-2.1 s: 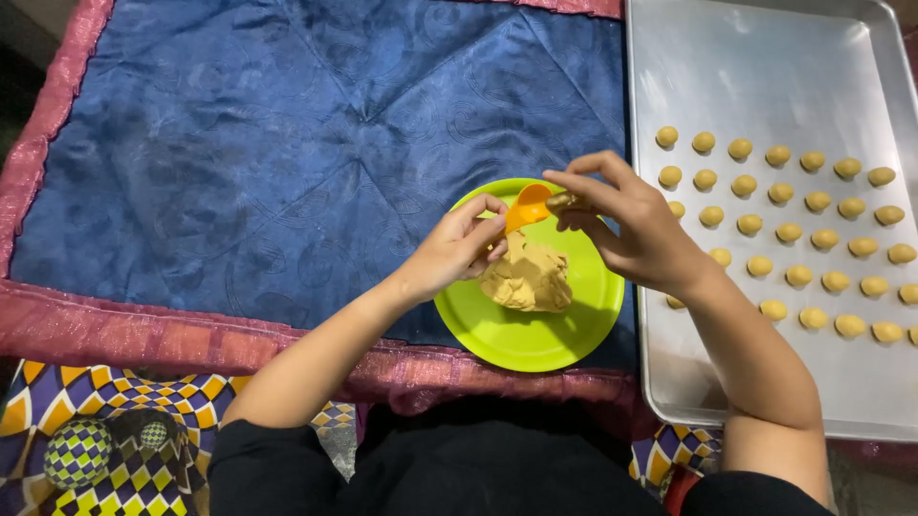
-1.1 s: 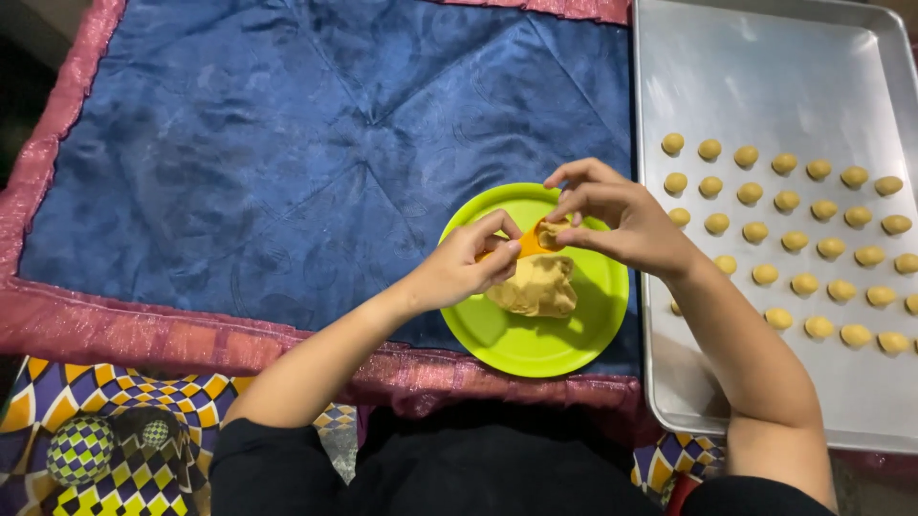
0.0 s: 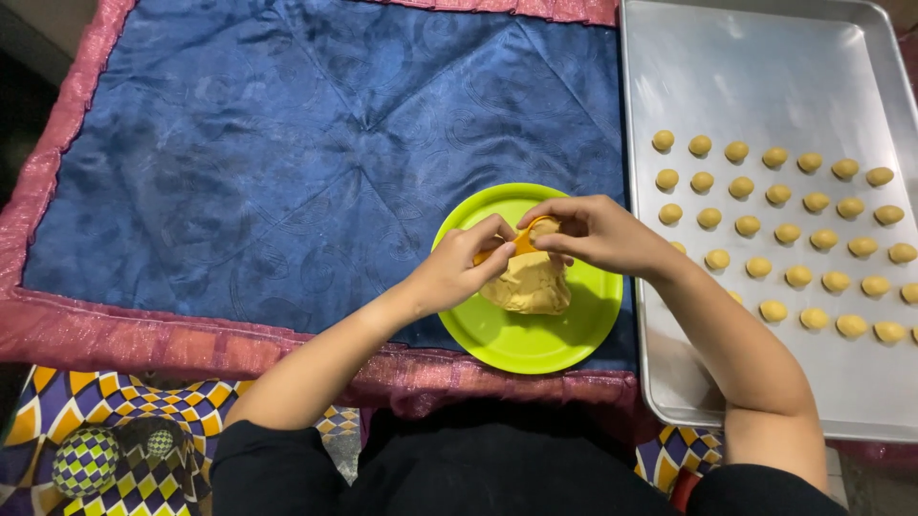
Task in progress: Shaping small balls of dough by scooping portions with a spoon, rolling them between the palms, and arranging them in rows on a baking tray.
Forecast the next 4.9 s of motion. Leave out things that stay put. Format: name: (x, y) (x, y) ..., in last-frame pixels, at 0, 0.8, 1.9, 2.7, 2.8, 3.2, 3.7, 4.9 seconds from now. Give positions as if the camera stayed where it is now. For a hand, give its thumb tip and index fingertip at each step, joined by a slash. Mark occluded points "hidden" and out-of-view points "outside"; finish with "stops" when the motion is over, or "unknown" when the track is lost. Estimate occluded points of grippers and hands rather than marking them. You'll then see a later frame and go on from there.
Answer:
orange plastic measuring spoon: (518, 244) (509, 234) (508, 232) (515, 240) (515, 237) (523, 272) (513, 293) (513, 293)
small piece of yellow dough: (545, 231) (531, 221) (537, 213) (569, 195) (573, 193) (591, 182) (584, 205) hidden
left hand: (508, 250)/(513, 249) (500, 235)/(508, 237) (501, 235)/(507, 234) (505, 244)/(511, 244) (505, 241)/(511, 240) (537, 273)/(525, 234) (521, 185)/(552, 54) (572, 185)/(632, 120)
right hand: (537, 244)/(521, 229) (533, 212)/(522, 189) (522, 230)/(521, 194) (534, 215)/(530, 209) (541, 212)/(528, 202) (593, 181)/(573, 179) (584, 214)/(578, 185) (558, 243)/(578, 159)

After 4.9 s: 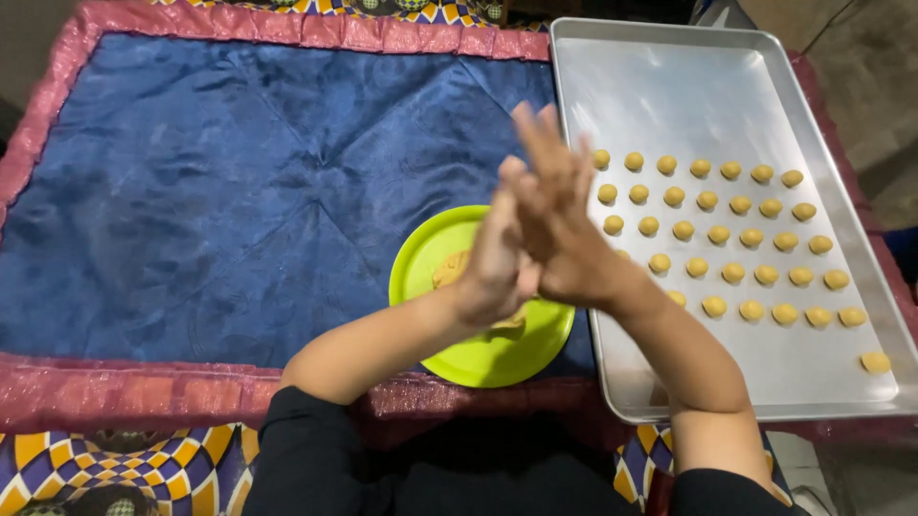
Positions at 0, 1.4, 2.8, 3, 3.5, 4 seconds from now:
left hand: (504, 200)/(553, 143) (547, 197)/(581, 174) (539, 193)/(585, 194) (566, 215)/(605, 190) (557, 202)/(586, 207) (561, 200)/(596, 182)
right hand: (498, 252)/(501, 175) (508, 252)/(503, 161) (511, 289)/(490, 181) (522, 292)/(491, 180) (529, 296)/(501, 170) (520, 295)/(497, 179)

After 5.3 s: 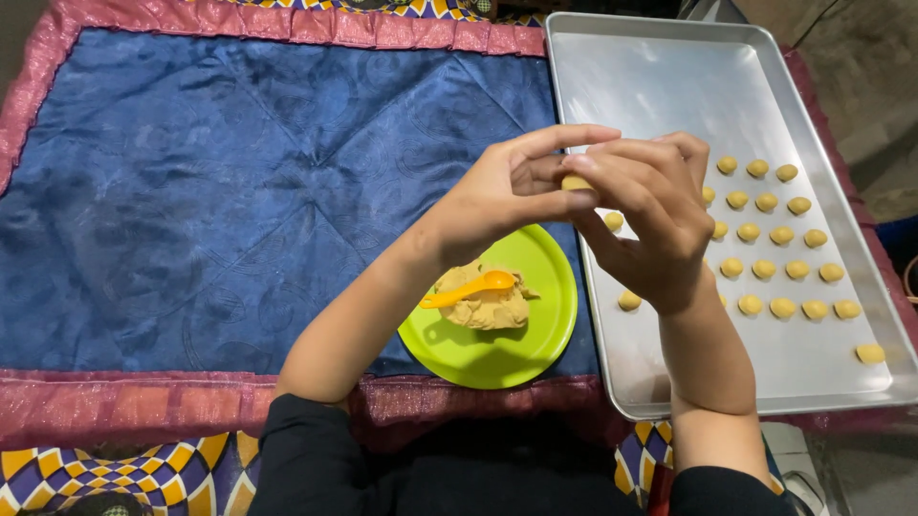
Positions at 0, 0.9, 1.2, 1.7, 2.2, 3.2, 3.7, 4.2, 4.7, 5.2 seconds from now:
small piece of yellow dough: (577, 185) (572, 189) (567, 198) (562, 197) (576, 195) (574, 208) (573, 201) (571, 197) (568, 192) (816, 215)
left hand: (584, 209)/(614, 137) (580, 208)/(607, 156) (585, 227)/(606, 159) (577, 213)/(597, 158) (579, 216)/(601, 157) (571, 216)/(601, 164) (576, 219)/(607, 163) (577, 205)/(599, 163) (577, 208)/(601, 160) (619, 238)/(650, 190)
right hand: (556, 187)/(571, 166) (562, 188)/(579, 176) (552, 198)/(565, 184) (546, 192)/(557, 192) (553, 186)/(577, 173) (554, 197)/(579, 191) (554, 195)/(574, 188) (538, 197)/(567, 190) (552, 191)/(573, 189) (815, 239)/(811, 191)

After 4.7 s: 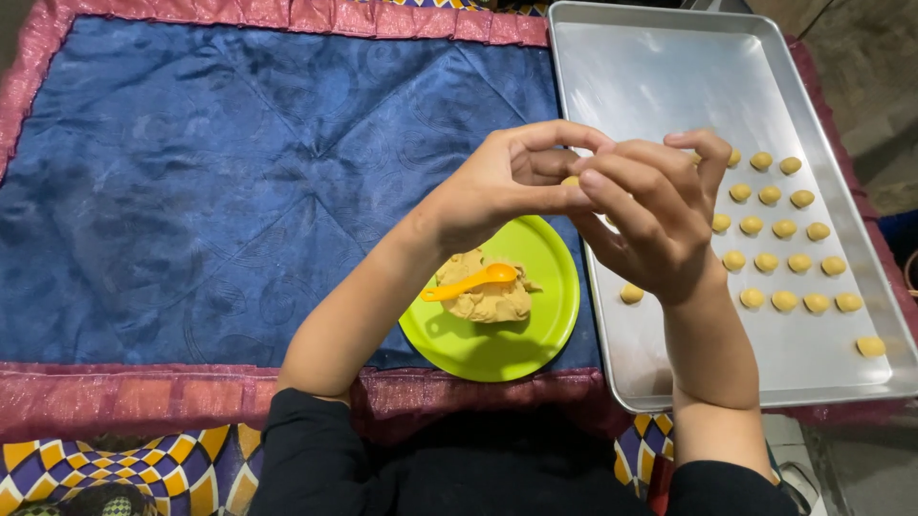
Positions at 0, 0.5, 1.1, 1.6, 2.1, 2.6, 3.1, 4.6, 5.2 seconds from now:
orange plastic measuring spoon: (475, 282) (475, 282) (475, 282) (467, 277) (459, 273) (455, 233) (439, 223) (445, 236) (451, 237)
small piece of yellow dough: (572, 185) (820, 210) (874, 337) (835, 338) stops
small piece of yellow dough: hidden hidden hidden hidden hidden hidden hidden (541, 253) (541, 221)
left hand: (583, 201)/(608, 152) (624, 232)/(656, 183) (674, 322)/(687, 309) (665, 315)/(677, 303) (515, 266)/(525, 242) (461, 231)/(461, 231) (448, 227)/(453, 225) (450, 235)/(468, 244) (452, 233)/(468, 248)
right hand: (557, 183)/(580, 182) (820, 234)/(818, 186) (881, 344)/(887, 329) (882, 331)/(890, 315) (670, 265)/(665, 236) (518, 281)/(517, 254) (509, 272)/(509, 259) (544, 257)/(546, 252) (554, 234)/(525, 204)

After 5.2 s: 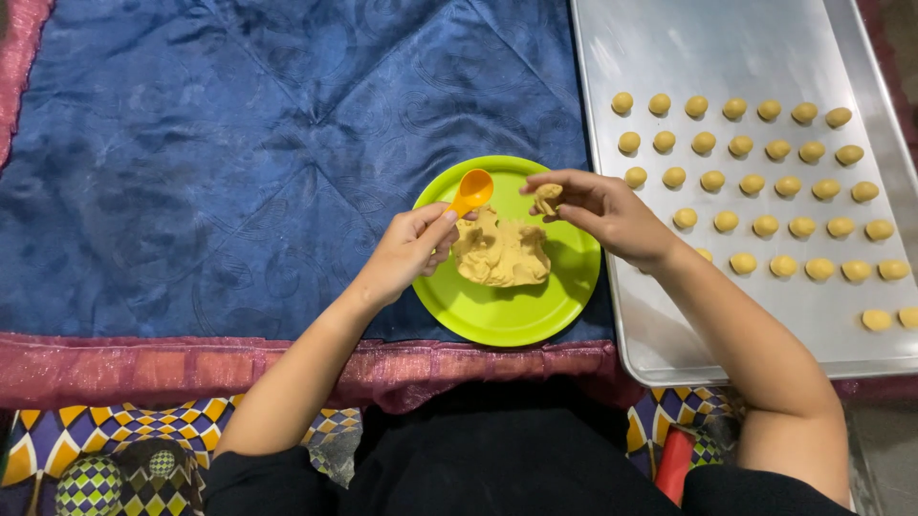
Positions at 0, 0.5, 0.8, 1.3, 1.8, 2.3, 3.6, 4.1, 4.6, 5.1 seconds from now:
orange plastic measuring spoon: (460, 206) (466, 216) (476, 226) (493, 248) (501, 260) (501, 255) (468, 214) (471, 218) (491, 240) (498, 255)
small piece of yellow dough: (546, 198) (543, 222) (526, 221) (516, 239) (528, 245) (528, 244) (486, 195) (488, 200) (511, 227) (521, 242)
left hand: (450, 212)/(468, 228) (456, 221)/(477, 221) (463, 232)/(486, 232) (482, 255)/(503, 255) (488, 269)/(510, 259) (490, 269)/(509, 258) (462, 222)/(481, 217) (465, 226)/(484, 224) (481, 249)/(501, 247) (490, 262)/(506, 259)
right hand: (561, 211)/(529, 178) (542, 222)/(527, 204) (539, 231)/(513, 194) (508, 244)/(509, 228) (525, 248)/(508, 235) (518, 249)/(505, 238) (526, 235)/(525, 220) (536, 220)/(531, 210) (525, 219)/(508, 198) (527, 210)/(511, 210)

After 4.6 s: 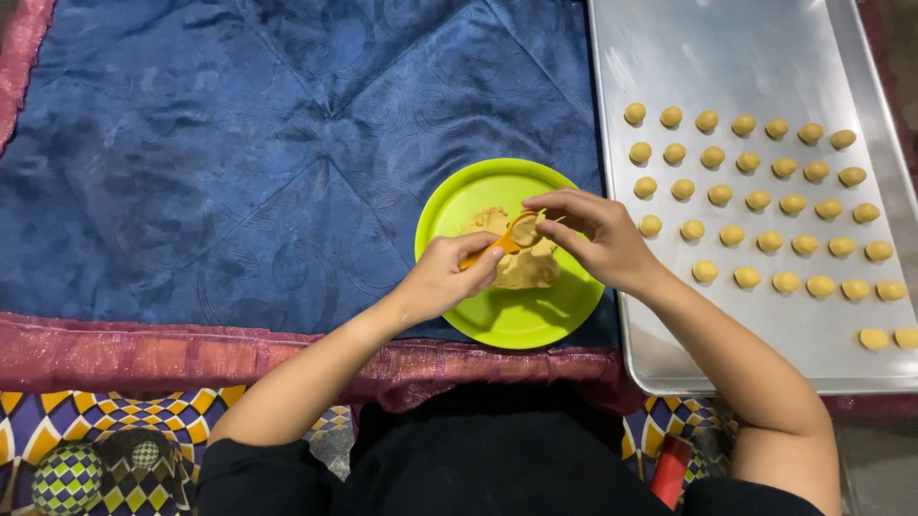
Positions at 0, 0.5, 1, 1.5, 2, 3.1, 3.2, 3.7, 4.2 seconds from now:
orange plastic measuring spoon: (505, 242) (511, 258) (500, 238) (506, 248) (490, 224) (505, 255) (506, 254) (512, 257) (504, 235)
small piece of yellow dough: (526, 231) (535, 247) (523, 223) (529, 235) (510, 207) (531, 236) (532, 236) (532, 243) (574, 203)
left hand: (495, 251)/(515, 250) (503, 264)/(518, 262) (490, 248)/(511, 246) (499, 257)/(517, 252) (480, 230)/(501, 229) (500, 262)/(518, 261) (498, 262)/(518, 263) (500, 265)/(521, 261) (499, 244)/(504, 240)
right hand: (542, 223)/(526, 201) (544, 215)/(528, 214) (557, 223)/(529, 201) (545, 228)/(529, 212) (544, 246)/(515, 228) (525, 248)/(522, 222) (524, 249)/(523, 224) (529, 240)/(525, 224) (570, 205)/(565, 174)

